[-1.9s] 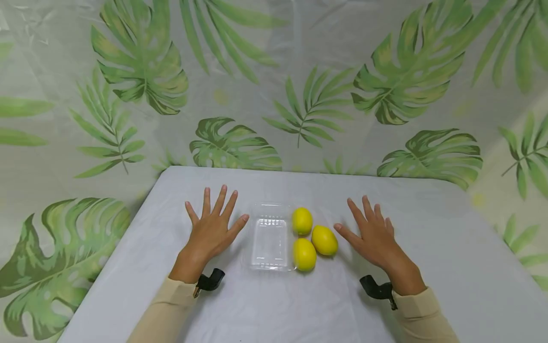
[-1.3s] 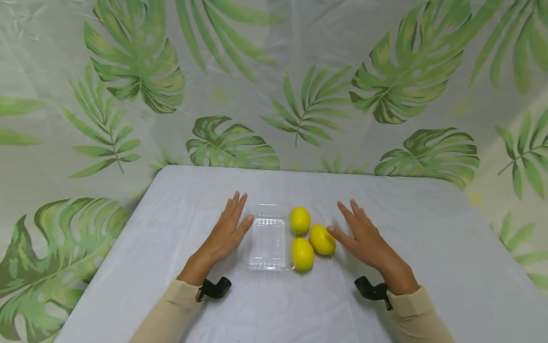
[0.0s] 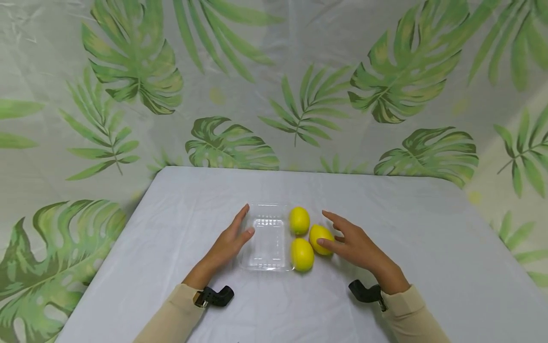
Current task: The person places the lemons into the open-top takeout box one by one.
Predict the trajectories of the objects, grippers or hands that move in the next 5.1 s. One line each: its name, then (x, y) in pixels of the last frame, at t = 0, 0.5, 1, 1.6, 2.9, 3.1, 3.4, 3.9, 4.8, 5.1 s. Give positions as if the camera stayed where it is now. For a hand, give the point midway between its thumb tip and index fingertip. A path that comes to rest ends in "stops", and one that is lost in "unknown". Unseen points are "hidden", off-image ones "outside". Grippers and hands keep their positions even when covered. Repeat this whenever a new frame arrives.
yellow lemon: (322, 240) (322, 240) (322, 239) (322, 240) (322, 240) (322, 240) (322, 239) (323, 233) (309, 229) (299, 230)
right hand: (323, 225) (320, 230) (319, 233) (317, 236) (318, 236) (318, 235) (319, 235) (320, 229) (306, 226) (296, 229)

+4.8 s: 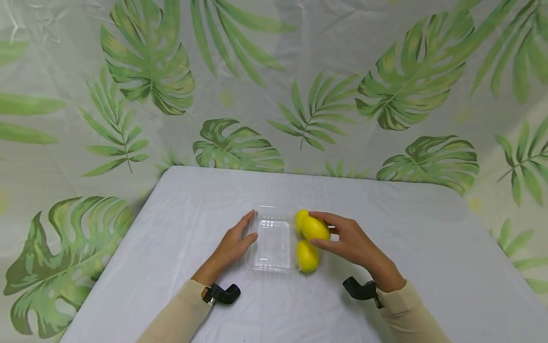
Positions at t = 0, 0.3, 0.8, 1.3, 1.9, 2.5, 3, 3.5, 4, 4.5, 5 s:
yellow lemon: (316, 231) (306, 231) (287, 238) (275, 249) (273, 254) stops
right hand: (313, 227) (303, 230) (285, 238) (274, 248) (270, 252) stops

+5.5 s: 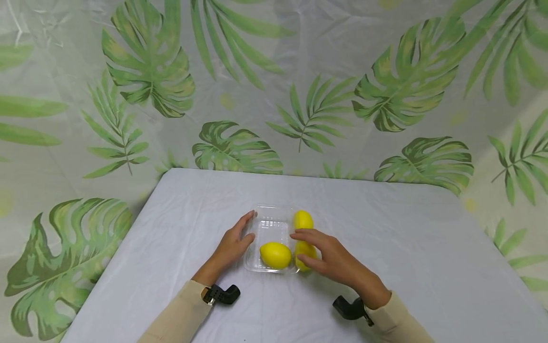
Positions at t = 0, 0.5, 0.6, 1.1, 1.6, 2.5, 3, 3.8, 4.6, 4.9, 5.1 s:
yellow lemon: (306, 255) (306, 255) (306, 255) (306, 255) (306, 254) (306, 255) (309, 254) (317, 243) (305, 230) (296, 226) (288, 224)
right hand: (298, 246) (308, 249) (307, 250) (307, 254) (304, 253) (304, 252) (308, 251) (318, 241) (307, 228) (297, 224) (290, 222)

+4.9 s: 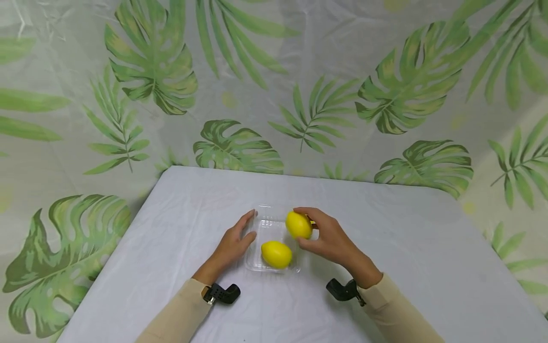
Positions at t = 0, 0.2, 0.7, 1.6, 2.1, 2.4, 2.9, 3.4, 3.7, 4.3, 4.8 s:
yellow lemon: (299, 226) (291, 224) (275, 224) (266, 229) (265, 235) stops
right hand: (299, 224) (291, 222) (276, 221) (265, 225) (264, 230) (264, 231) (267, 229) (273, 228) (280, 227) (289, 222) (296, 221)

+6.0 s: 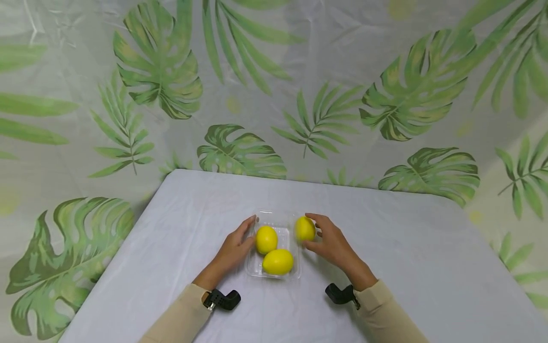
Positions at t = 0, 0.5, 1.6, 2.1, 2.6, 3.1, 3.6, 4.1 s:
yellow lemon: (305, 230) (306, 230) (305, 230) (307, 230) (310, 228) (311, 225) (305, 224) (294, 225)
right hand: (307, 228) (306, 229) (306, 229) (307, 229) (311, 227) (313, 223) (307, 222) (297, 223)

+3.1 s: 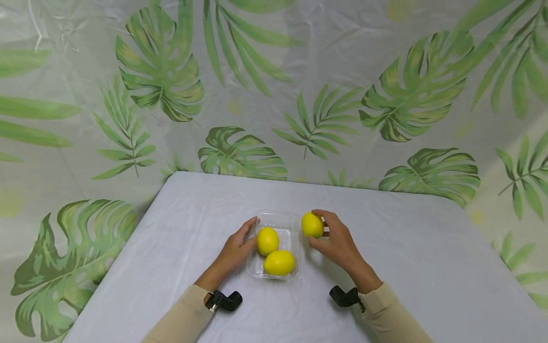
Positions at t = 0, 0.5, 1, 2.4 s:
yellow lemon: (312, 226) (306, 224) (295, 225) (287, 232)
right hand: (314, 224) (307, 223) (297, 224) (288, 233)

